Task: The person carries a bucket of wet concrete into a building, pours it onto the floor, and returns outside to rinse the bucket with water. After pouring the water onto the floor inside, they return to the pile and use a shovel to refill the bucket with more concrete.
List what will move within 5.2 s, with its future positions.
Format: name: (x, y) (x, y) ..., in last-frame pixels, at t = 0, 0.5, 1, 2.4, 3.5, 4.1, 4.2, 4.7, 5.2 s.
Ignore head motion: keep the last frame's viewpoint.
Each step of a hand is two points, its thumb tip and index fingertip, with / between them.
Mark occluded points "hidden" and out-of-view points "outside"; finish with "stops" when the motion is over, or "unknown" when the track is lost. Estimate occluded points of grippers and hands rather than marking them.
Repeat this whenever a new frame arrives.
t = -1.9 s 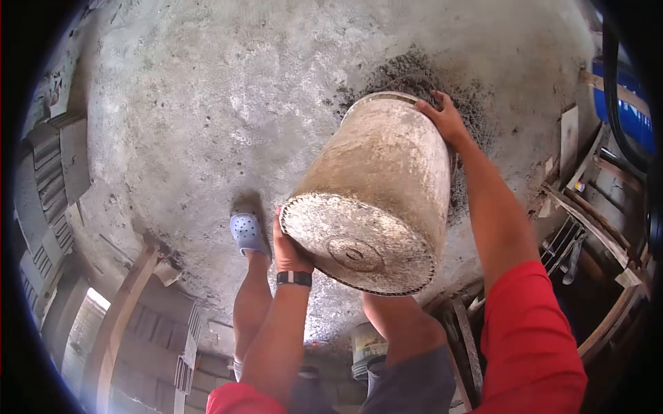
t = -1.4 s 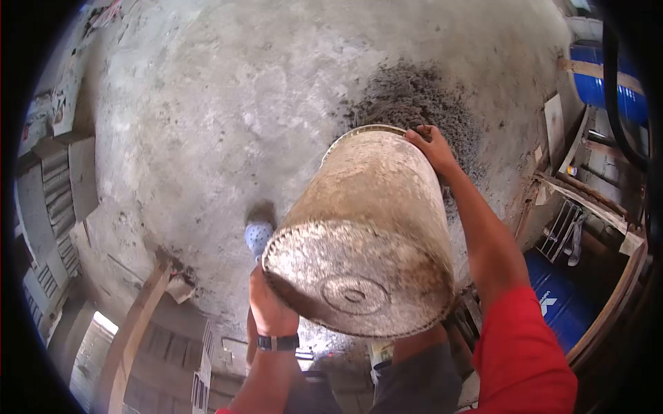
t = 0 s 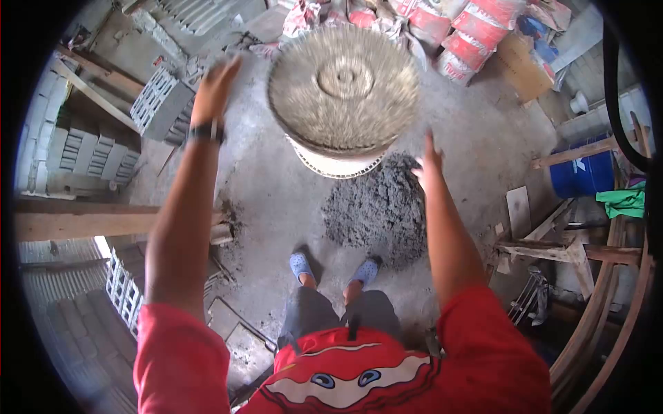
dirty white plastic bucket: (342, 101) (301, 134) (301, 134) (299, 80) (368, 8) (363, 309) (319, 351) (160, 360) (159, 366)
left hand: (231, 74)/(231, 72) (217, 341)/(217, 340) (204, 206)/(206, 204) (214, 114)/(212, 120) outside (382, 62)/(380, 65) (359, 85)/(352, 86) (419, 207)/(416, 193) unknown
right hand: (430, 134)/(434, 146) (460, 312)/(460, 316) (371, 210)/(383, 207) (307, 80)/(311, 88) (427, 111)/(415, 112) (343, 375)/(341, 348) (326, 363)/(325, 340) (150, 411)/(152, 394) (103, 381)/(107, 373)

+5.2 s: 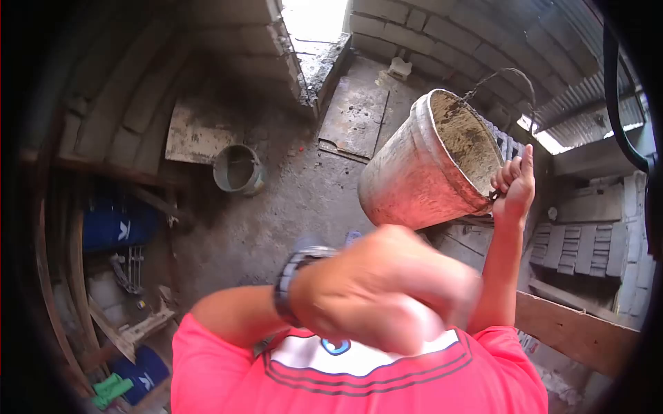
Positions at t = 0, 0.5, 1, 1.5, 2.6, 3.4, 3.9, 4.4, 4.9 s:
dirty white plastic bucket: (431, 162) (447, 75) (482, 54) (463, 21) (436, 25) (401, 1) outside outside outside
left hand: (396, 319)/(412, 326) outside (314, 78)/(310, 77) (305, 88)/(303, 94) (305, 29)/(299, 35) outside/(303, 3) (277, 4)/(274, 8) outside outside
right hand: (533, 145)/(521, 175) (534, 63)/(524, 82) (546, 54)/(537, 62) (511, 6)/(504, 11) (454, 16)/(456, 23) (433, 4)/(436, 10) outside outside outside

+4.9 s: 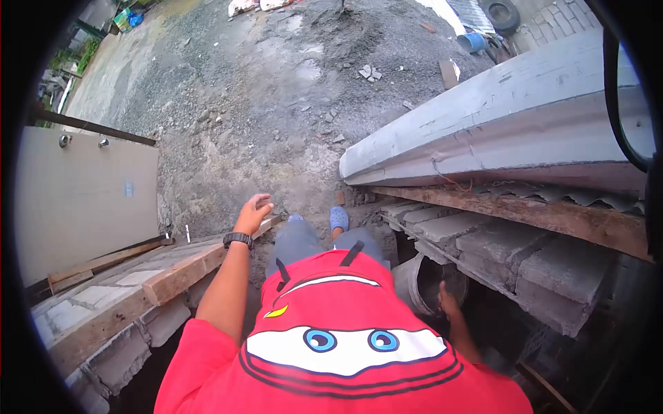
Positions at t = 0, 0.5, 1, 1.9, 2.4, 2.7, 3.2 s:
dirty white plastic bucket: (427, 286) (417, 291) (384, 263) (312, 146) (282, 75) (284, 28) outside
left hand: (272, 205)/(269, 196) (255, 172)/(253, 169) (263, 123)/(261, 123) (208, 100)/(208, 105) (203, 35)/(203, 38) (221, 21)/(220, 22) outside
right hand: (442, 280)/(443, 300) (440, 283)/(435, 303) (424, 269)/(407, 282) (342, 150)/(327, 153) (309, 67)/(299, 75) (293, 21)/(290, 31) outside

